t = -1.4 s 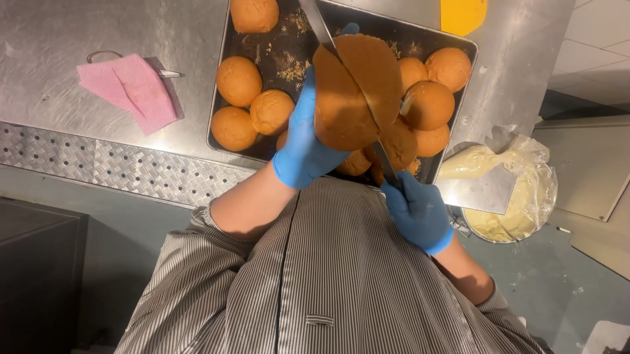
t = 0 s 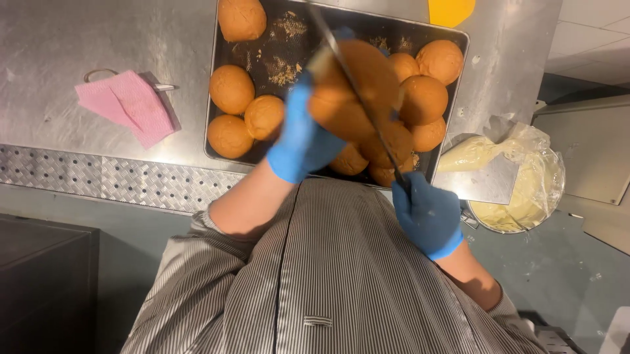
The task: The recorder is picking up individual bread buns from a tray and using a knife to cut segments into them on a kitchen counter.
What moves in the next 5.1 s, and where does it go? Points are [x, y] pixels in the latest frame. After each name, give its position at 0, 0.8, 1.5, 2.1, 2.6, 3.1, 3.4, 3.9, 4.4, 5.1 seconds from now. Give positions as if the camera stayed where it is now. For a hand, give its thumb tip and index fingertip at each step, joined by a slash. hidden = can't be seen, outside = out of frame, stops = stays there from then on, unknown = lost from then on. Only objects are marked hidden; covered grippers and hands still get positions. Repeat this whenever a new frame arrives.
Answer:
long serrated knife: [361, 98] [354, 112] [373, 95] [376, 97] [369, 97] [346, 85] [355, 85] [477, 94] [496, 107] [362, 75]
round bread bun: [354, 88] [345, 99] [355, 80] [365, 78] [364, 82] [333, 62] [323, 52] [306, 29] [291, 34] [291, 34]
round bread bun with torn side: [423, 99] [423, 99] [423, 99] [423, 99] [423, 99] [423, 99] [423, 99] [458, 105] [482, 114] [351, 95]
left hand: [308, 73]/[355, 58] [284, 67]/[347, 57] [305, 63]/[349, 52] [323, 79]/[352, 60] [325, 88]/[343, 68] [320, 79]/[304, 49] [294, 43]/[303, 30] [324, 62]/[310, 18] [405, 132]/[404, 98] [275, 75]/[343, 50]
right hand: [396, 186]/[403, 183] [402, 185]/[411, 179] [390, 184]/[394, 178] [387, 191]/[392, 185] [378, 180]/[382, 176] [375, 159]/[385, 163] [386, 154]/[388, 158] [447, 115]/[461, 119] [446, 116]/[453, 129] [393, 185]/[396, 167]

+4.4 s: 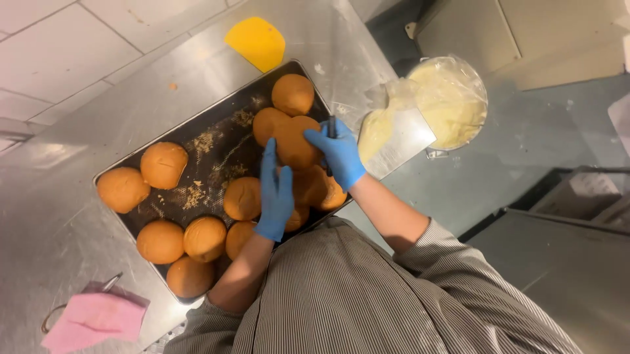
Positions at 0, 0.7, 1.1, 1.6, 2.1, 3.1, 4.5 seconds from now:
long serrated knife: [333, 98] [200, 185] [206, 199] [228, 186] [227, 181] [229, 190] [230, 191]
round bread bun with torn side: [298, 143] [166, 245] [157, 264] [208, 228] [216, 209] [207, 229] [217, 199]
left hand: [292, 168]/[271, 143] [125, 257]/[163, 190] [130, 271]/[160, 191] [181, 229]/[212, 180] [193, 216]/[225, 177] [170, 239]/[192, 189] [168, 226]/[198, 183]
right hand: [307, 134]/[322, 137] [296, 235]/[288, 219] [300, 248]/[296, 238] [312, 241]/[312, 230] [304, 235]/[307, 224] [309, 242]/[313, 235] [313, 245]/[308, 236]

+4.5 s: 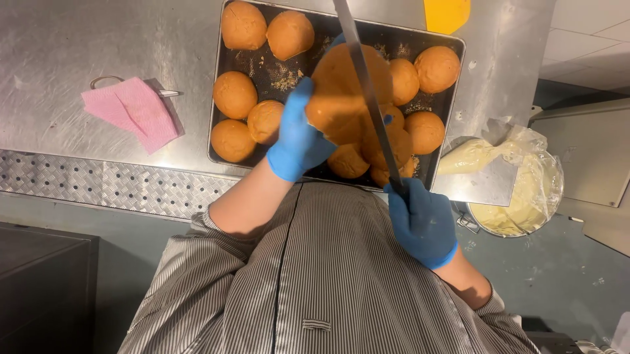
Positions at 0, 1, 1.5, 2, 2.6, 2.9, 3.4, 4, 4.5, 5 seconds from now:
long serrated knife: [369, 95] [366, 92] [452, 99] [541, 143] [524, 177] [508, 172] [558, 139] [482, 106] [412, 81] [414, 111]
round bread bun with torn side: [349, 94] [362, 76] [342, 56] [315, 47] stops
round bread bun: [403, 81] [403, 81] [403, 81] [442, 76] [443, 87] [455, 78] [492, 93] outside [500, 108] [489, 114]
left hand: [303, 79]/[348, 68] [318, 66]/[363, 59] [341, 53]/[329, 32] [401, 104]/[411, 48] [408, 98]/[435, 60] [434, 76]/[438, 46] [443, 57]/[441, 72] [400, 143]/[448, 81] [370, 85]/[417, 64] [390, 107]/[417, 101]
right hand: [395, 194]/[396, 185] [386, 187]/[392, 184] [444, 184]/[441, 186] [479, 209]/[479, 208] [474, 232]/[470, 237] [467, 231]/[465, 239] [468, 201]/[474, 204] [429, 178]/[431, 158] [412, 197]/[422, 189] [413, 214]/[424, 209]

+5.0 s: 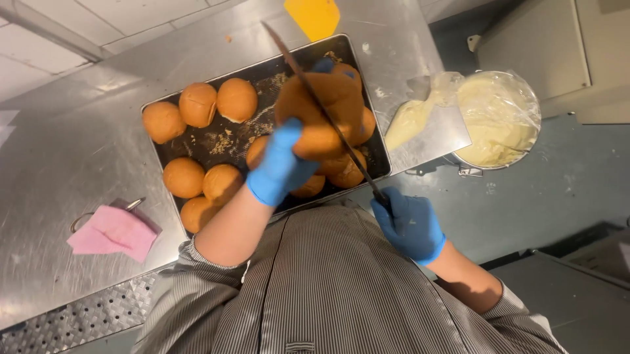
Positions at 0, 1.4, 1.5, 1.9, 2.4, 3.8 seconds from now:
long serrated knife: [327, 116] [312, 108] [315, 108] [318, 106] [311, 112] [316, 117]
round bread bun: [319, 114] [282, 125] [289, 126] [295, 127] [305, 126] [262, 131]
left hand: [299, 126]/[324, 108] [244, 118]/[289, 94] [254, 119]/[295, 95] [243, 119]/[289, 87] [266, 121]/[310, 112] [229, 126]/[270, 102]
right hand: [374, 201]/[380, 192] [375, 197]/[377, 192] [371, 197]/[375, 194] [371, 202]/[371, 196] [369, 208]/[372, 202] [379, 199]/[375, 191]

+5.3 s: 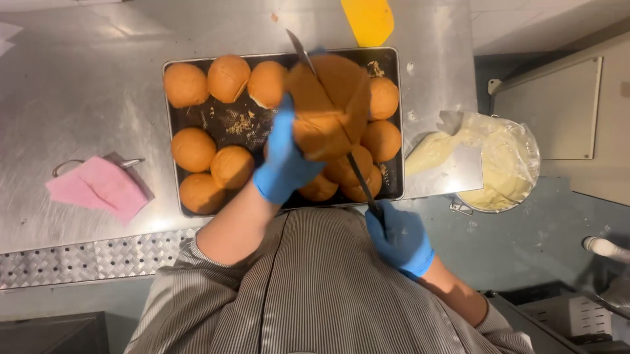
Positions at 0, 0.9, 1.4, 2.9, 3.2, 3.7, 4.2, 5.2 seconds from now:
long serrated knife: [337, 120] [450, 100] [517, 121] [317, 117] [332, 118] [326, 123] [337, 116] [322, 127]
round bread bun: [328, 106] [334, 64] [322, 67] stops
round bread bun: [382, 98] [382, 98] [409, 79] [297, 124] [317, 127] [304, 118] [322, 126] [285, 112]
left hand: [304, 110]/[324, 87] [328, 58]/[316, 32] [406, 104]/[409, 58] [264, 132]/[308, 105] [285, 134]/[321, 110] [288, 121]/[317, 115] [285, 132]/[324, 116] [256, 106]/[300, 93]
right hand: [370, 211]/[377, 206] [436, 180]/[435, 185] [466, 196]/[461, 199] [364, 206]/[367, 198] [368, 202]/[375, 198] [367, 213]/[373, 208] [372, 212]/[370, 216] [375, 217]/[380, 213]

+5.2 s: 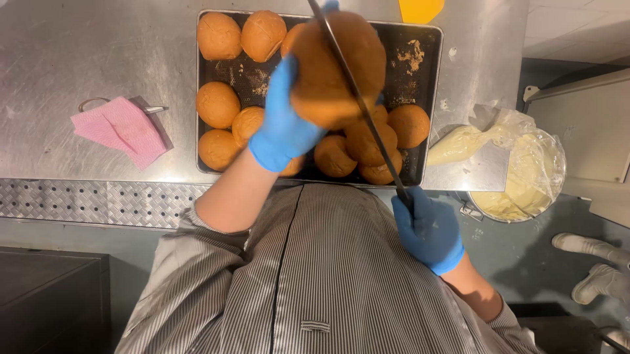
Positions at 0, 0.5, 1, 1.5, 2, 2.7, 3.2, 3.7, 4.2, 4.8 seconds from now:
long serrated knife: [358, 98] [369, 102] [374, 97] [404, 91] [372, 99] [384, 97] [380, 101] [454, 90] [460, 64] [330, 54]
round bread bun: [337, 70] [362, 98] [376, 103] [342, 88] [357, 78] [377, 82] [377, 90] [400, 70] [393, 69] [393, 69]
round bread bun: [218, 104] [218, 104] [218, 104] [218, 104] [218, 104] [218, 104] [218, 104] [218, 104] [218, 104] [211, 117]
left hand: [299, 62]/[345, 56] [323, 88]/[367, 82] [329, 95]/[377, 87] [289, 70]/[353, 63] [320, 66]/[361, 58] [341, 83]/[363, 76] [349, 85]/[374, 72] [386, 56]/[379, 46] [348, 71]/[344, 53] [220, 116]/[198, 96]
right hand: [396, 198]/[402, 195] [384, 197]/[389, 195] [387, 182]/[394, 183] [415, 194]/[409, 185] [394, 202]/[397, 197] [393, 188]/[398, 187] [391, 193]/[398, 191] [436, 166]/[437, 168] [423, 126]/[419, 129] [321, 100]/[319, 100]

